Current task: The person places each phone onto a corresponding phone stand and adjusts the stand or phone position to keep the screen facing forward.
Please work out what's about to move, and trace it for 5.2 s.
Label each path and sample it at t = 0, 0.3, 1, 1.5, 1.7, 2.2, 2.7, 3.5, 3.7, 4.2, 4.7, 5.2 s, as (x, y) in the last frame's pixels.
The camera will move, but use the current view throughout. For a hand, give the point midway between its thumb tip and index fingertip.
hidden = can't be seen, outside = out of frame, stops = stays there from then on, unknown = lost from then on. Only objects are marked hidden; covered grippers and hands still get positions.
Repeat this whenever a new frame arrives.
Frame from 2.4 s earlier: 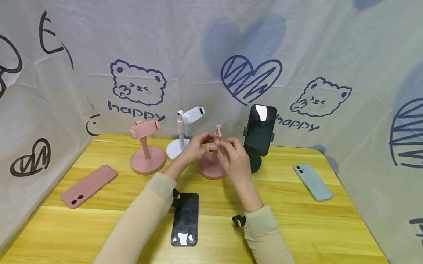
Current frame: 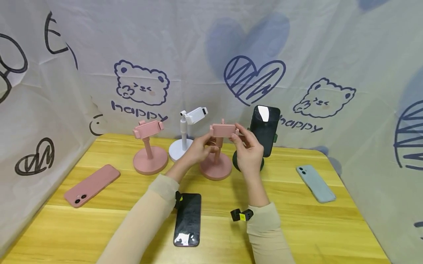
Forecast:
black-screened phone with purple case: (188, 219) (188, 219) (188, 219) (189, 220) (188, 221) (184, 223) (192, 201) (202, 153) (208, 154) (212, 156) (212, 148) (217, 151)
left hand: (217, 142) (217, 142) (207, 166) (197, 195) (199, 199) (199, 204) (203, 188) (209, 149) (214, 151) (218, 152) (213, 142) (204, 147)
right hand: (232, 129) (232, 129) (232, 130) (232, 130) (232, 129) (232, 129) (232, 129) (228, 145) (222, 149) (218, 149) (225, 144) (235, 141)

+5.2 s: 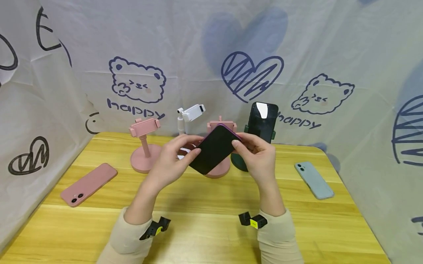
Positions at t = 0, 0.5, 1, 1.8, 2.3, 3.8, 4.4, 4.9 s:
pink phone stand: (219, 168) (219, 168) (219, 168) (219, 168) (216, 149) stops
black-screened phone with purple case: (214, 149) (216, 146) (224, 138) (241, 129) (248, 125) (230, 103) stops
left hand: (201, 145) (202, 145) (210, 138) (206, 124) (211, 126) (207, 123) stops
right hand: (233, 139) (233, 135) (228, 139) (244, 132) (249, 128) (232, 105) (230, 109) (230, 111)

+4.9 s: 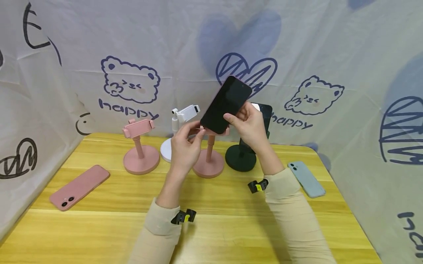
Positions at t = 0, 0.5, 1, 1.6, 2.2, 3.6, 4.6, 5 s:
black-screened phone with purple case: (226, 105) (226, 104) (224, 106) (218, 109) (215, 109) (217, 112) (216, 116) (216, 117)
right hand: (225, 111) (225, 112) (224, 113) (219, 115) (224, 98) (227, 101) (226, 104) (226, 106)

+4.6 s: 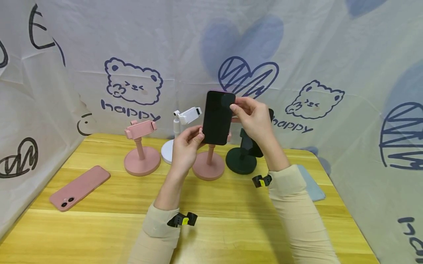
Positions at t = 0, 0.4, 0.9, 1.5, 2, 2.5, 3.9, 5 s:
black-screened phone with purple case: (218, 118) (218, 119) (218, 121) (217, 123) (217, 126) (216, 128) (215, 131) (215, 131)
left hand: (202, 131) (202, 131) (202, 131) (202, 131) (202, 131) (202, 131) (202, 131) (175, 127)
right hand: (228, 107) (228, 108) (228, 110) (228, 113) (228, 116) (227, 117) (227, 126) (226, 133)

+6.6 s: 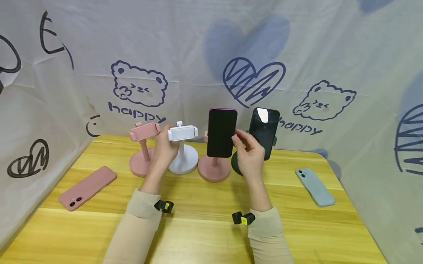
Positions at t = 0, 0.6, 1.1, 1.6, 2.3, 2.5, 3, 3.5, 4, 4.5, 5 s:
left hand: (178, 133) (179, 138) (178, 140) (178, 140) (169, 139) (167, 135) stops
right hand: (232, 134) (232, 134) (232, 131) (193, 139) (190, 137) (191, 137) (191, 137) (191, 137) (194, 139) (230, 141) (278, 139)

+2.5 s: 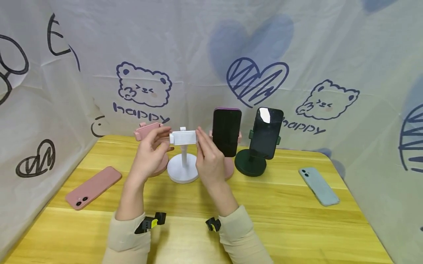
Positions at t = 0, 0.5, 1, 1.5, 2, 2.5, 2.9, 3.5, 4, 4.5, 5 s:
light blue phone: (319, 186) (319, 186) (319, 186) (319, 186) (319, 186) (319, 186) (319, 186) (319, 186) (319, 187) (319, 190) (311, 177)
right hand: (196, 136) (196, 136) (196, 136) (199, 138) (235, 140) (282, 138) (307, 147) (317, 173) (312, 183) (313, 186) (305, 174)

